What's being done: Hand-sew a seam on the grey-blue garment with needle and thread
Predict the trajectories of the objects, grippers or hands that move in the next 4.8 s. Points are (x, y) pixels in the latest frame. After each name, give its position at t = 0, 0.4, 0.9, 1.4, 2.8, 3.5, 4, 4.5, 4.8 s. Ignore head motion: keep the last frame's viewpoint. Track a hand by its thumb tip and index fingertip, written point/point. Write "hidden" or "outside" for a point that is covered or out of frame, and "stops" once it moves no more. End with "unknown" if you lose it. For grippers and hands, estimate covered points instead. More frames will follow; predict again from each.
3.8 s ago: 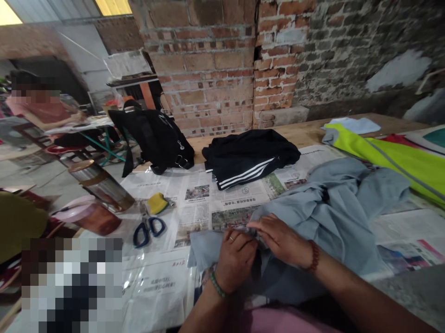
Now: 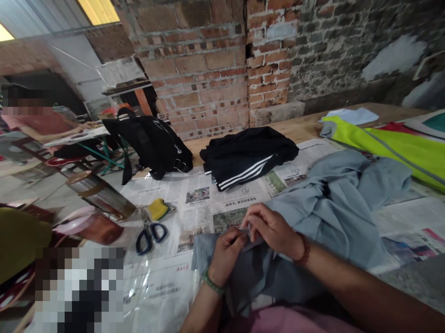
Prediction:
grey-blue garment: (316, 216) (317, 210) (309, 231) (310, 229) (313, 217) (313, 219) (314, 216) stops
sewing needle with thread: (241, 228) (242, 197) (251, 169) (261, 155) (249, 243) (250, 239) (250, 228) (250, 231) (252, 227)
right hand: (250, 217)/(246, 220) (247, 192)/(246, 192) (257, 172)/(251, 171) (267, 158)/(260, 157) (253, 248)/(251, 255) (256, 251)/(252, 255) (259, 217)/(252, 212) (268, 229)/(260, 215) (261, 221)/(253, 219)

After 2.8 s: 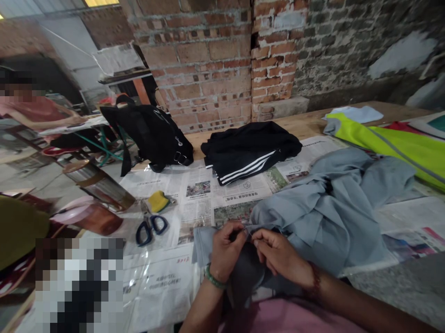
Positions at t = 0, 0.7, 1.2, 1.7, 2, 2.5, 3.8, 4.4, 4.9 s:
grey-blue garment: (316, 213) (316, 214) (318, 212) (318, 209) (320, 212) (319, 214) (307, 237) (312, 223) (311, 221)
sewing needle with thread: (250, 237) (252, 233) (252, 222) (252, 225) (254, 221) (252, 223) (257, 191) (265, 159) (268, 149)
left hand: (244, 232)/(246, 232) (250, 233)/(254, 237) (250, 234)/(256, 235) (249, 234)/(255, 236) (251, 235)/(258, 235) (251, 234)/(255, 234) (247, 230)/(250, 236) (247, 231)/(250, 237) (248, 232)/(252, 241)
right hand: (255, 242)/(252, 248) (258, 244)/(253, 248) (261, 211)/(254, 207) (271, 223)/(263, 209) (263, 215)/(255, 213) (253, 220)/(254, 224) (260, 180)/(261, 181) (275, 146)/(275, 145) (275, 145)/(273, 144)

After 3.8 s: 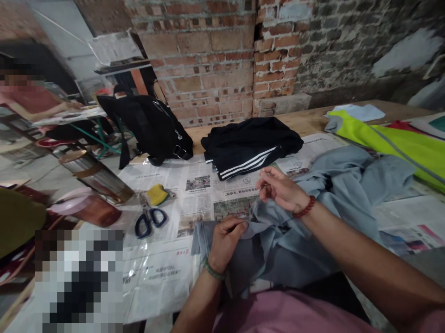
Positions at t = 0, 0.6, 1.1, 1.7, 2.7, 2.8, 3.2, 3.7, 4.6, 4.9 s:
grey-blue garment: (306, 231) (312, 218) (311, 216) (317, 209) (326, 206) (328, 206) (328, 209) (325, 210) stops
sewing needle with thread: (258, 185) (267, 153) (269, 144) (252, 213) (264, 209) (263, 210) (263, 211) (261, 219) (262, 240) (260, 232)
left hand: (247, 224)/(249, 230) (246, 224)/(250, 230) (248, 226)/(251, 234) (247, 223)/(251, 229) (200, 263)/(212, 234) (210, 265)/(225, 235) (258, 241)/(261, 230) (256, 250)/(265, 249) (258, 254)/(266, 254) (258, 253)/(266, 252)
right hand: (261, 174)/(262, 176) (278, 140)/(278, 139) (277, 139)/(275, 138) (258, 211)/(253, 210) (267, 210)/(262, 210) (267, 210)/(262, 211) (266, 210)/(262, 211) (271, 223)/(260, 222) (274, 240)/(264, 243) (269, 236)/(255, 229)

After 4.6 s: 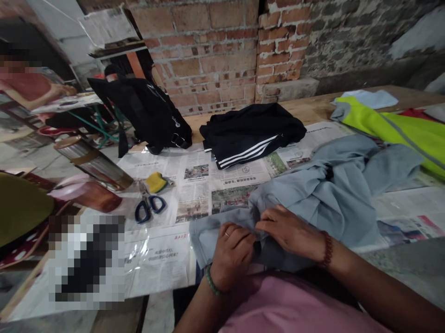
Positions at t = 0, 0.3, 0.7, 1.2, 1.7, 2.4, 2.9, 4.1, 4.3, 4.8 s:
grey-blue garment: (318, 199) (318, 199) (318, 199) (313, 197) (312, 196) (313, 198) (316, 196) (303, 209) (305, 207) (312, 197)
sewing needle with thread: (256, 228) (254, 220) (248, 223) (250, 205) (247, 206) (237, 212) (239, 209) (276, 133) (283, 126) (254, 201)
left hand: (251, 240)/(258, 241) (251, 240)/(259, 239) (248, 236)/(254, 236) (242, 212)/(241, 213) (238, 211)/(235, 208) (238, 212)/(236, 208) (240, 211)/(238, 204) (236, 212)/(235, 205) (236, 212)/(235, 205) (233, 215)/(229, 201)
right hand: (268, 227)/(257, 230) (263, 224)/(248, 217) (254, 229)/(239, 219) (260, 217)/(253, 206) (254, 215)/(247, 209) (241, 215)/(239, 218) (247, 213)/(241, 216) (294, 120)/(295, 120) (303, 112)/(304, 113) (257, 203)/(255, 206)

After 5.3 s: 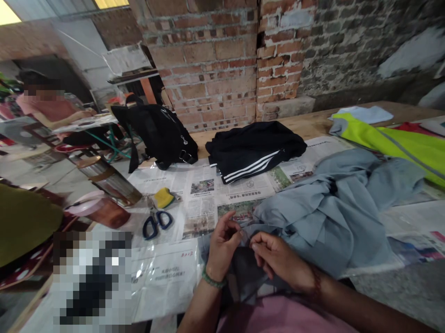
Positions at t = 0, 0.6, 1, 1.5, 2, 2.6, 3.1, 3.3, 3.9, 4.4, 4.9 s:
grey-blue garment: (320, 213) (320, 214) (321, 214) (320, 211) (322, 212) (320, 212) (320, 213) (320, 214) (312, 227) (315, 223) (310, 231)
sewing needle with thread: (250, 242) (249, 239) (249, 233) (249, 230) (248, 226) (250, 218) (249, 220) (254, 210) (271, 161) (287, 148) (270, 172)
left hand: (242, 232)/(235, 213) (242, 234)/(237, 213) (244, 236)/(240, 215) (245, 234)/(251, 229) (245, 235)/(253, 233) (243, 238)/(251, 224) (249, 232)/(252, 234) (250, 233)/(251, 241) stops
right hand: (252, 244)/(252, 251) (249, 243)/(251, 251) (249, 233)/(250, 241) (261, 241)/(254, 242) (251, 227)/(248, 228) (250, 211)/(254, 215) (248, 220)/(251, 221) (252, 208)/(257, 210) (271, 160)/(272, 161) (287, 148)/(288, 148) (274, 171)/(272, 170)

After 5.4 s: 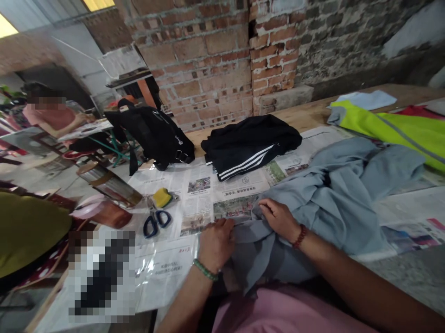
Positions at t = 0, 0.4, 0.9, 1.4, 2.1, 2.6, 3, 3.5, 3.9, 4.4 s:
grey-blue garment: (318, 205) (323, 202) (321, 203) (318, 205) (310, 210) (310, 212) (309, 212) (310, 210) (306, 210) (311, 211)
sewing needle with thread: (259, 204) (261, 205) (260, 206) (258, 207) (250, 242) (243, 239) (242, 241) (242, 235) (232, 237) (235, 234)
left hand: (229, 234)/(237, 229) (195, 234)/(209, 227) (253, 232)/(252, 220) (237, 249)/(246, 243) (245, 259)/(251, 260) (246, 258)/(252, 259) (242, 256)/(249, 253) (236, 237)/(237, 241) (232, 238)/(236, 241) (233, 238)/(234, 245)
right hand: (262, 207)/(257, 208) (263, 207)/(257, 209) (263, 208)/(258, 209) (263, 209)/(257, 208) (259, 241)/(250, 245) (252, 241)/(242, 244) (248, 243)/(234, 236) (250, 244)/(242, 237) (236, 243)/(232, 240) (241, 236)/(237, 240)

